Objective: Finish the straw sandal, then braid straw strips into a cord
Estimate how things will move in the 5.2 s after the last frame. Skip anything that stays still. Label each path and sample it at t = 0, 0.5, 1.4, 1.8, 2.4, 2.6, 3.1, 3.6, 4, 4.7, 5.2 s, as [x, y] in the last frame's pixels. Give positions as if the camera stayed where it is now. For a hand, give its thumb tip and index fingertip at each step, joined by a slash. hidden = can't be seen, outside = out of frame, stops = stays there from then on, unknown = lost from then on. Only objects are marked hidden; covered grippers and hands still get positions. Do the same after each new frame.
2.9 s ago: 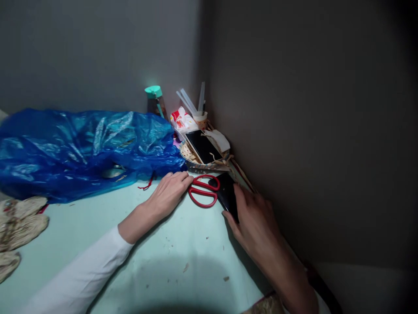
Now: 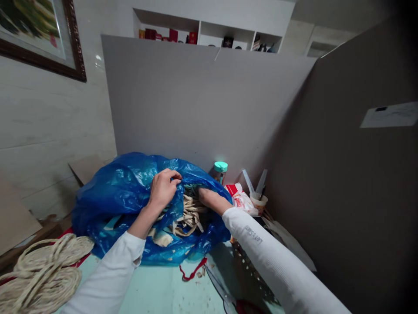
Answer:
long pale corn husk strip: hidden hidden hidden hidden hidden hidden hidden hidden hidden [200, 205] [221, 181]
left hand: [178, 179]/[182, 180] [177, 178]/[181, 179] [168, 185]/[172, 181] [168, 198]/[177, 185] [184, 206]/[188, 198] [183, 206]/[187, 197] [183, 207]/[188, 199] [181, 210]/[189, 199] [182, 205]/[189, 201] [185, 204]/[191, 204] [179, 203]/[186, 205]

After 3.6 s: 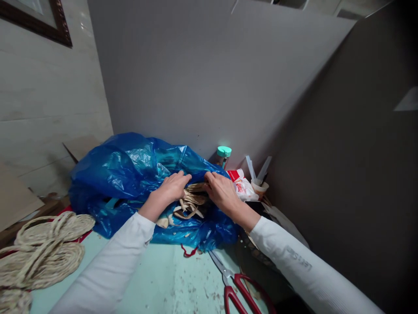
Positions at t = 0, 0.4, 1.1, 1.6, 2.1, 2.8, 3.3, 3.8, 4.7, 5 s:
blue plastic bag: [145, 181] [145, 182] [145, 183] [146, 183] [147, 187] [145, 192] stops
long pale corn husk strip: hidden hidden [202, 188] [226, 165] [222, 156] [180, 220] [177, 310] [178, 303] outside outside
left hand: [182, 193]/[190, 183] [183, 188]/[190, 184] [187, 188]/[192, 187] [181, 186]/[188, 188] [184, 217]/[188, 219] [204, 243]/[210, 220] outside outside outside outside
right hand: [208, 185]/[206, 183] [203, 202]/[205, 203] [209, 186]/[202, 186] [253, 156]/[250, 160] [255, 160]/[257, 163] [231, 262]/[225, 257] outside outside outside outside

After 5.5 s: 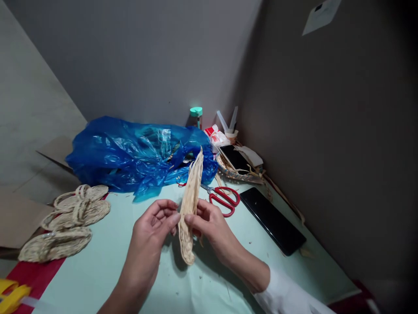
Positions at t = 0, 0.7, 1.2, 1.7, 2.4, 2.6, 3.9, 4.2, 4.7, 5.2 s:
long pale corn husk strip: [191, 206] [179, 195] [189, 199] [168, 191] [183, 202] [197, 200] [213, 229] [169, 258] [171, 281] [189, 268]
folded tan corn husk: hidden [196, 191] [205, 178] [215, 163] [268, 164] [272, 181] stops
left hand: [182, 213]/[176, 206] [182, 209]/[183, 206] [190, 207]/[186, 203] [178, 205]/[173, 208] [188, 207]/[186, 208] [197, 211]/[196, 216] [175, 198]/[180, 201] [182, 206]/[184, 213] [201, 219]/[198, 234] [201, 219]/[199, 230]
right hand: [186, 216]/[184, 213] [197, 202]/[194, 201] unknown

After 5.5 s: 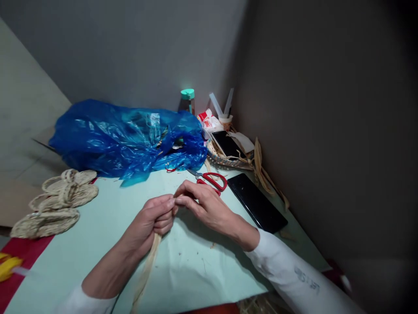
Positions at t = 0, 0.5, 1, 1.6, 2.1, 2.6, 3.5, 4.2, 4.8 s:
long pale corn husk strip: [152, 253] [145, 245] [159, 223] [171, 222] [182, 228] [175, 226] [154, 234] [141, 216] [147, 215]
left hand: [178, 200]/[174, 209] [182, 200]/[183, 202] [181, 194]/[177, 197] [182, 196]/[174, 195] [182, 193]/[180, 190] [172, 183]/[171, 186] [179, 185]/[181, 188] [151, 166]/[152, 173] [157, 167]/[159, 173]
right hand: [177, 198]/[178, 203] [181, 189]/[188, 199] [181, 188]/[183, 185] [178, 189]/[185, 191] [181, 190]/[182, 188] [176, 202]/[181, 203] [173, 178]/[175, 182] [172, 171]/[171, 173] [179, 166]/[177, 168]

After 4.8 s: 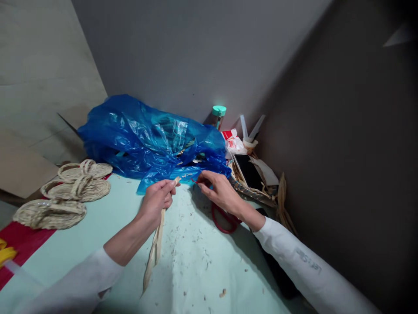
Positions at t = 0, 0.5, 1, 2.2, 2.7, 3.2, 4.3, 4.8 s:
long pale corn husk strip: [158, 234] [177, 231] hidden [177, 229] [176, 229] [176, 229] hidden hidden
red string: [195, 183] [204, 180] [195, 173] [201, 181] [198, 182] [195, 173] [197, 180] [197, 182]
left hand: [180, 181]/[178, 188] [207, 178]/[204, 179] unknown
right hand: [200, 185]/[197, 186] [207, 184]/[205, 184] [197, 175]/[195, 176] [203, 188]/[203, 189] [205, 193]/[200, 190] [196, 174]/[196, 176] [198, 189]/[198, 185] [202, 186]/[202, 188]

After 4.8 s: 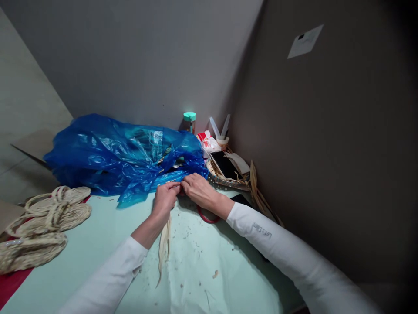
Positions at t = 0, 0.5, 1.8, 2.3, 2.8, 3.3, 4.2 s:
red-handled scissors: [208, 212] [208, 212] [208, 212] [208, 212] [216, 193] [213, 195] [213, 195]
long pale corn husk strip: hidden [166, 240] [185, 235] [184, 234] [170, 233] [183, 233] [188, 234]
right hand: [185, 187]/[186, 189] [189, 186]/[185, 182] [185, 210]/[184, 206] [187, 209]/[187, 213] [198, 201]/[193, 195] [184, 209]/[186, 211] [184, 209]/[186, 214]

